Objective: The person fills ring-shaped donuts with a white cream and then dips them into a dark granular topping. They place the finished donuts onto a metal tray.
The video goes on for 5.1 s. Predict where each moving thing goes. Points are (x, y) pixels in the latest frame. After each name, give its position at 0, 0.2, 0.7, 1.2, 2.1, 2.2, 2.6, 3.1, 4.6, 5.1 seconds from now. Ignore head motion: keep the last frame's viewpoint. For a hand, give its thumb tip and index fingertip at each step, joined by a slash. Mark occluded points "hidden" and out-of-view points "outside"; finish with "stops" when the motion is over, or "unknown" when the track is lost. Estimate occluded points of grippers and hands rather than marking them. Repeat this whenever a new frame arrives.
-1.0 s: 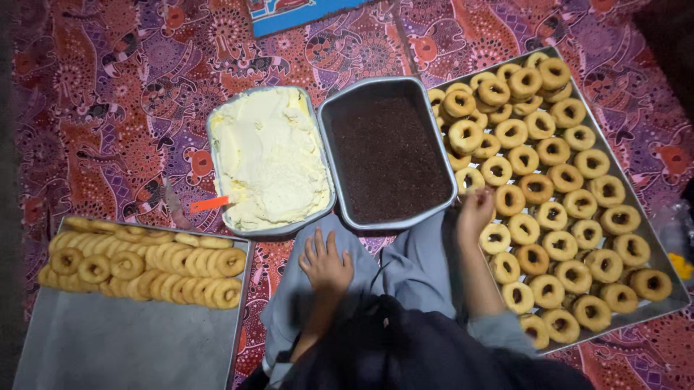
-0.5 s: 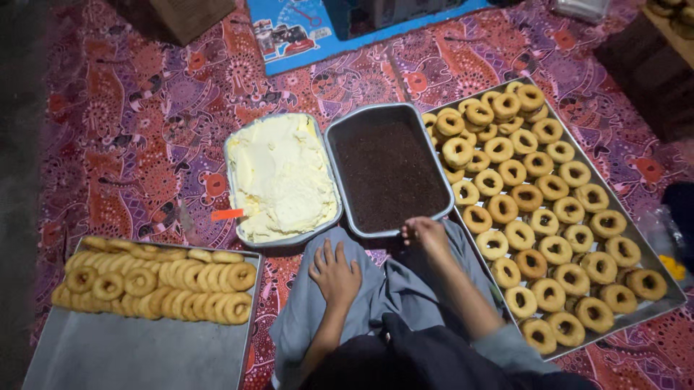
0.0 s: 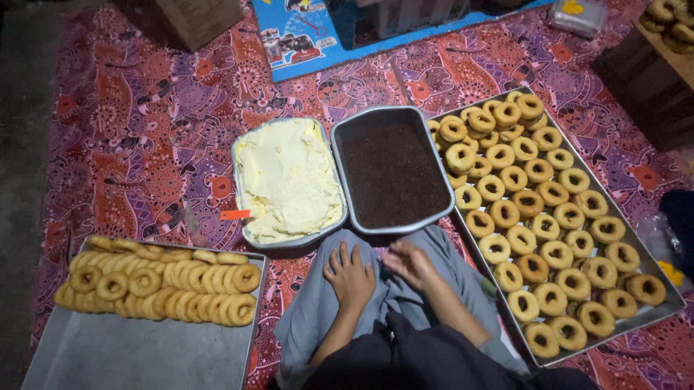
golden ring donut: (241, 310) (241, 310) (241, 310) (242, 310) (334, 283) (341, 271) (316, 285) (288, 210) (306, 222) (414, 166)
golden ring donut: (227, 310) (227, 310) (227, 310) (228, 310) (322, 289) (324, 290) (315, 290) (301, 255) (321, 247) (382, 168)
left hand: (369, 267)/(354, 245) (368, 267)/(354, 246) (366, 269)/(352, 248) (256, 303)/(228, 302) (309, 284)/(308, 281) (305, 285)/(309, 283) (300, 284)/(307, 280) (277, 257)/(293, 245) (301, 240)/(315, 227) (382, 172)/(377, 169)
right hand: (400, 241)/(394, 240) (401, 212)/(397, 211) (407, 230)/(404, 230) (385, 291)/(381, 289) (334, 275)/(332, 260) (340, 264)/(342, 251) (326, 297)/(321, 274) (303, 230)/(297, 221) (331, 239)/(324, 229) (420, 182)/(419, 178)

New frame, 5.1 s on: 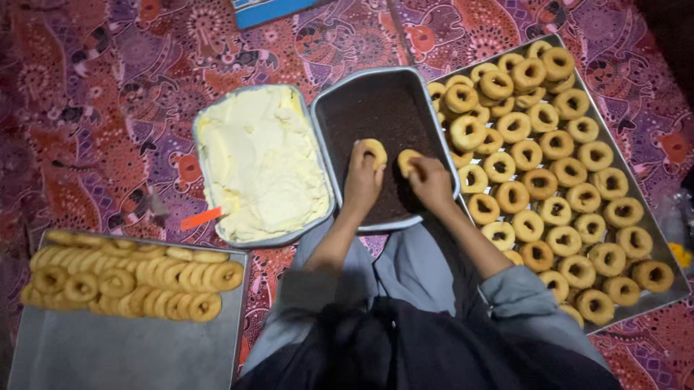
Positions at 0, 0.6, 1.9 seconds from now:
golden ring donut: (410, 163) (408, 154) (485, 151)
golden ring donut: (372, 154) (395, 171) hidden
left hand: (372, 160)/(367, 155) (379, 163)/(392, 157) (209, 292)/(185, 301)
right hand: (417, 169)/(415, 164) (413, 154)/(416, 139) (279, 311)/(269, 304)

